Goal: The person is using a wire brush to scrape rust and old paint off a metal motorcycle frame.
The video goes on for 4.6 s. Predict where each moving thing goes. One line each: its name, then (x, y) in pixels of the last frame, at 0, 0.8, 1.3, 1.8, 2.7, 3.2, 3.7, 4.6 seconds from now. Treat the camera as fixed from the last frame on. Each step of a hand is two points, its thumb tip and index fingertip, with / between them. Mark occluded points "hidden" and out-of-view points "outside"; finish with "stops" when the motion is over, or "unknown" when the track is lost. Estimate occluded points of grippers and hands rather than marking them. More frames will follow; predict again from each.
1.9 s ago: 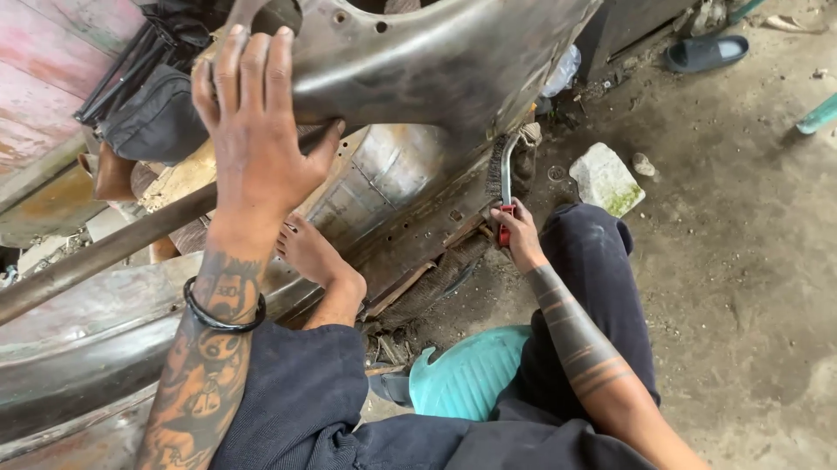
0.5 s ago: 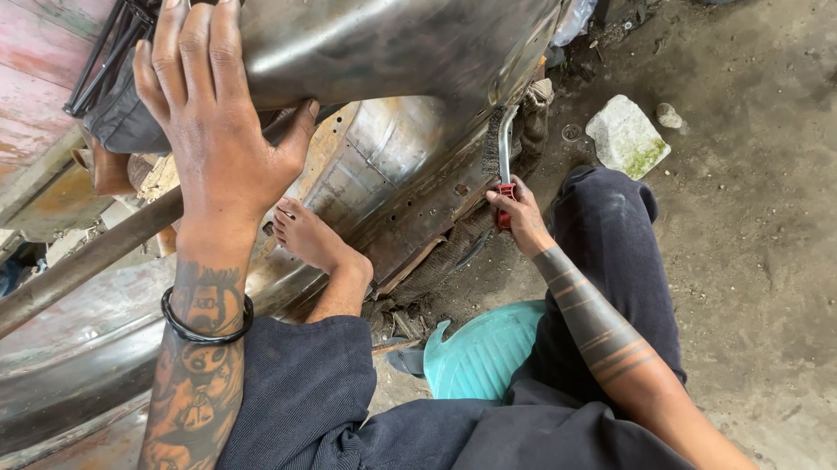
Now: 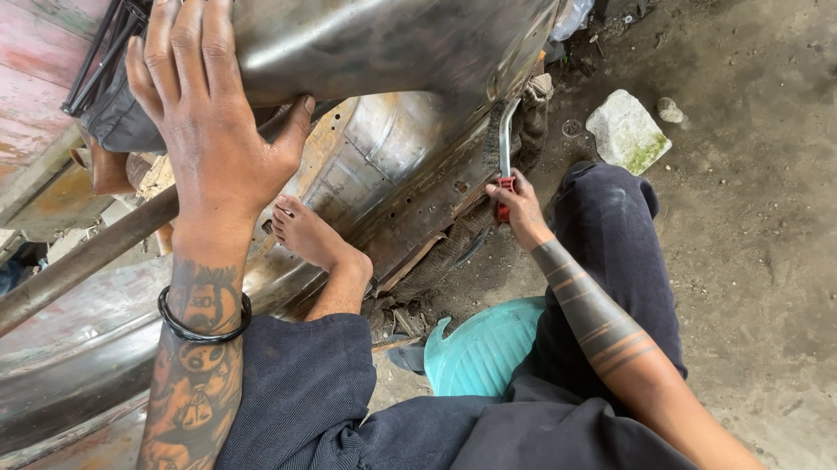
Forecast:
right hand: (490, 186)/(496, 186) (495, 185)/(499, 181) (494, 187)/(498, 185) (500, 182)/(502, 179) (501, 182)/(503, 176) (506, 170)/(508, 173) (502, 174)/(497, 178) (518, 168)/(502, 185)

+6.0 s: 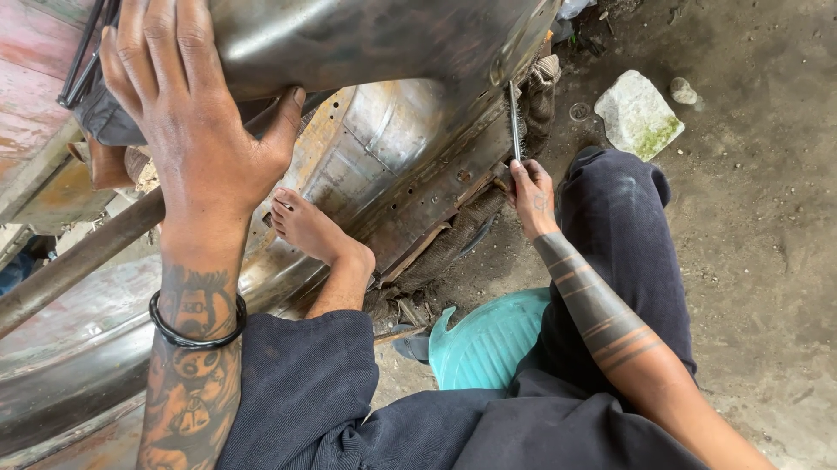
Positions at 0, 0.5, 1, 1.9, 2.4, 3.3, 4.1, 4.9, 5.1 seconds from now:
red-handled wire brush: (517, 144) (517, 144) (515, 144) (519, 148) (536, 147) (513, 149) stops
right hand: (513, 161)/(513, 176) (513, 162)/(516, 177) (513, 161)/(515, 175) (519, 157)/(505, 165) (533, 152)/(514, 160) (514, 158)/(502, 173) stops

